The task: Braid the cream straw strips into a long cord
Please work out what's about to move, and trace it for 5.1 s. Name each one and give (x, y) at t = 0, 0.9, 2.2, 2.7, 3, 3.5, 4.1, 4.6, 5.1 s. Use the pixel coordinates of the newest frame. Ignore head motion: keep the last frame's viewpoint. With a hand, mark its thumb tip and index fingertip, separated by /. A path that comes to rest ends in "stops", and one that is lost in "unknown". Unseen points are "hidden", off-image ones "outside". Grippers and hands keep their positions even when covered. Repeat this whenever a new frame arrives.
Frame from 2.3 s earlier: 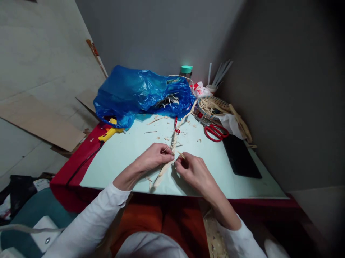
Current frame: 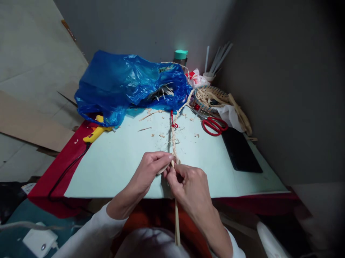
left hand: (174, 157)/(179, 164) (171, 157)/(173, 161) (174, 176)/(176, 168) (177, 159)/(173, 163) (174, 163)/(170, 166) (174, 164)/(171, 169) (170, 164)/(171, 163) (166, 166)/(167, 161) (169, 174)/(173, 174)
right hand: (171, 169)/(172, 182) (173, 157)/(166, 162) (170, 157)/(164, 160) (173, 159)/(170, 168) (175, 165)/(172, 160) (177, 167)/(177, 172) (181, 166)/(177, 161) (167, 160)/(171, 174) (169, 160)/(165, 168)

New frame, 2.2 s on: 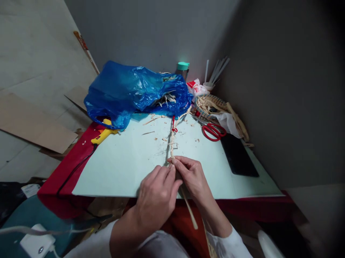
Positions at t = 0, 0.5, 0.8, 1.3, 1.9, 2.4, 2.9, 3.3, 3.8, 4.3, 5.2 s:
left hand: (176, 177)/(178, 169) (179, 160)/(176, 164) (177, 165)/(173, 167) (176, 166)/(174, 170) (173, 165)/(173, 165) (169, 167)/(170, 163) (172, 175)/(175, 175) (181, 185)/(183, 175) (181, 163)/(178, 165) (178, 165)/(172, 170) (177, 162)/(171, 170)
right hand: (173, 159)/(167, 162) (176, 161)/(172, 169) (177, 166)/(174, 162) (179, 168)/(179, 174) (183, 167)/(179, 162) (170, 162)/(174, 175) (172, 162)/(167, 169) (178, 160)/(175, 170) (178, 165)/(174, 168) (178, 167)/(179, 177) (175, 169)/(170, 170)

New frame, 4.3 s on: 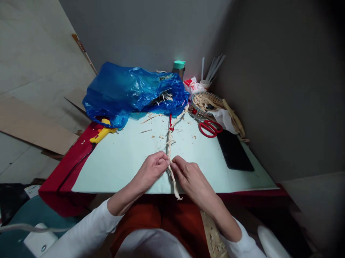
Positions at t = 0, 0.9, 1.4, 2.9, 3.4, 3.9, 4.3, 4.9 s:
braided cream straw cord: (169, 145) (170, 144) (170, 144) (170, 147) (169, 147) (159, 159) stops
flat cream straw strip: hidden hidden hidden (232, 100) (216, 105) (174, 149) (172, 147) (168, 149)
left hand: (173, 161)/(168, 166) (172, 158)/(167, 166) (174, 159)/(169, 165) (168, 162)/(166, 164) (167, 162)/(163, 167) (176, 139)/(172, 139) (171, 142)/(171, 140) (156, 153)/(156, 153)
right hand: (174, 163)/(175, 172) (170, 165)/(166, 166) (196, 138)/(192, 136) (233, 105)/(234, 106) (208, 115)/(209, 118) (173, 144)/(174, 150) (172, 145)/(174, 152) (185, 143)/(185, 148)

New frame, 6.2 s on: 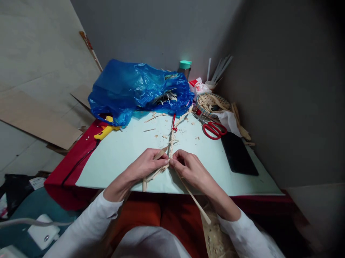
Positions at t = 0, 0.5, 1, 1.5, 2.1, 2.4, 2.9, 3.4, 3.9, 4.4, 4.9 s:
flat cream straw strip: (156, 158) (152, 153) (155, 158) (160, 166) (156, 165) (154, 162) (151, 159) (161, 165) (179, 191) (141, 168) (149, 172)
left hand: (171, 162)/(169, 165) (169, 159)/(167, 160) (169, 161)/(168, 165) (168, 161)/(170, 161) (162, 162)/(164, 161) (162, 161)/(164, 162) (168, 163)/(163, 164) (164, 166)/(167, 167) (172, 176)/(178, 167) (156, 143)/(161, 150) (167, 156)/(167, 160)
right hand: (170, 160)/(174, 165) (170, 160)/(173, 164) (172, 161)/(174, 165) (171, 159)/(170, 159) (170, 159)/(170, 161) (170, 160)/(170, 162) (170, 161)/(172, 164) (170, 161)/(170, 163) (173, 161)/(172, 161) (176, 160)/(177, 160) (179, 159)/(179, 158)

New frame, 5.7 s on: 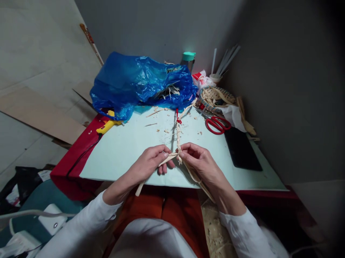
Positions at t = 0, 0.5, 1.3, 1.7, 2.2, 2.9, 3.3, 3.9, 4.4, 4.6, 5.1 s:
braided cream straw cord: (178, 139) (177, 139) (176, 139) (176, 140) (177, 142) (176, 140) (174, 140) stops
flat cream straw strip: (156, 166) (155, 177) (154, 175) (151, 173) (151, 185) (152, 185) (152, 186) (157, 181) hidden hidden hidden
left hand: (172, 153)/(173, 159) (178, 154)/(176, 157) (177, 153)/(175, 157) (180, 159)/(177, 160) (177, 162)/(175, 162) (177, 159)/(174, 158) (176, 157)/(172, 157) (169, 155)/(169, 154) (164, 155)/(168, 157) (164, 156)/(168, 157) (170, 172)/(175, 160)
right hand: (180, 153)/(178, 152) (177, 154)/(175, 151) (178, 154)/(178, 158) (180, 157)/(176, 154) (184, 161)/(185, 166) (180, 177)/(173, 167) (182, 178)/(172, 163) (168, 153)/(163, 159) (167, 154)/(161, 159) (167, 155)/(160, 159) (170, 153)/(165, 154)

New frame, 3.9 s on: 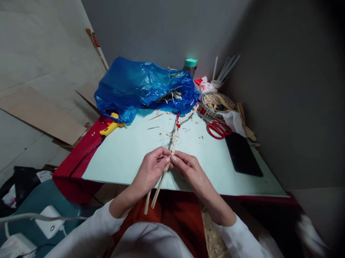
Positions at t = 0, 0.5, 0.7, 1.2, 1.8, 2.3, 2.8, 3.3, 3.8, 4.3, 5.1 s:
braided cream straw cord: (175, 141) (173, 142) (173, 142) (176, 142) (178, 144) (177, 146) (180, 145) stops
left hand: (172, 158)/(171, 157) (167, 159)/(170, 161) (166, 159)/(170, 161) (172, 175)/(178, 163) (180, 160)/(179, 159) (180, 164)/(178, 165) (184, 163)/(181, 169) (184, 162)/(185, 166) (182, 162)/(183, 163) (176, 164)/(175, 163) (177, 173)/(181, 172)
right hand: (170, 156)/(166, 162) (169, 158)/(163, 162) (170, 158)/(162, 162) (173, 156)/(167, 157) (178, 162)/(170, 159) (183, 165)/(182, 170) (184, 163)/(185, 175) (186, 168)/(182, 176) (189, 161)/(183, 163) (179, 162)/(181, 176) (181, 163)/(178, 174)

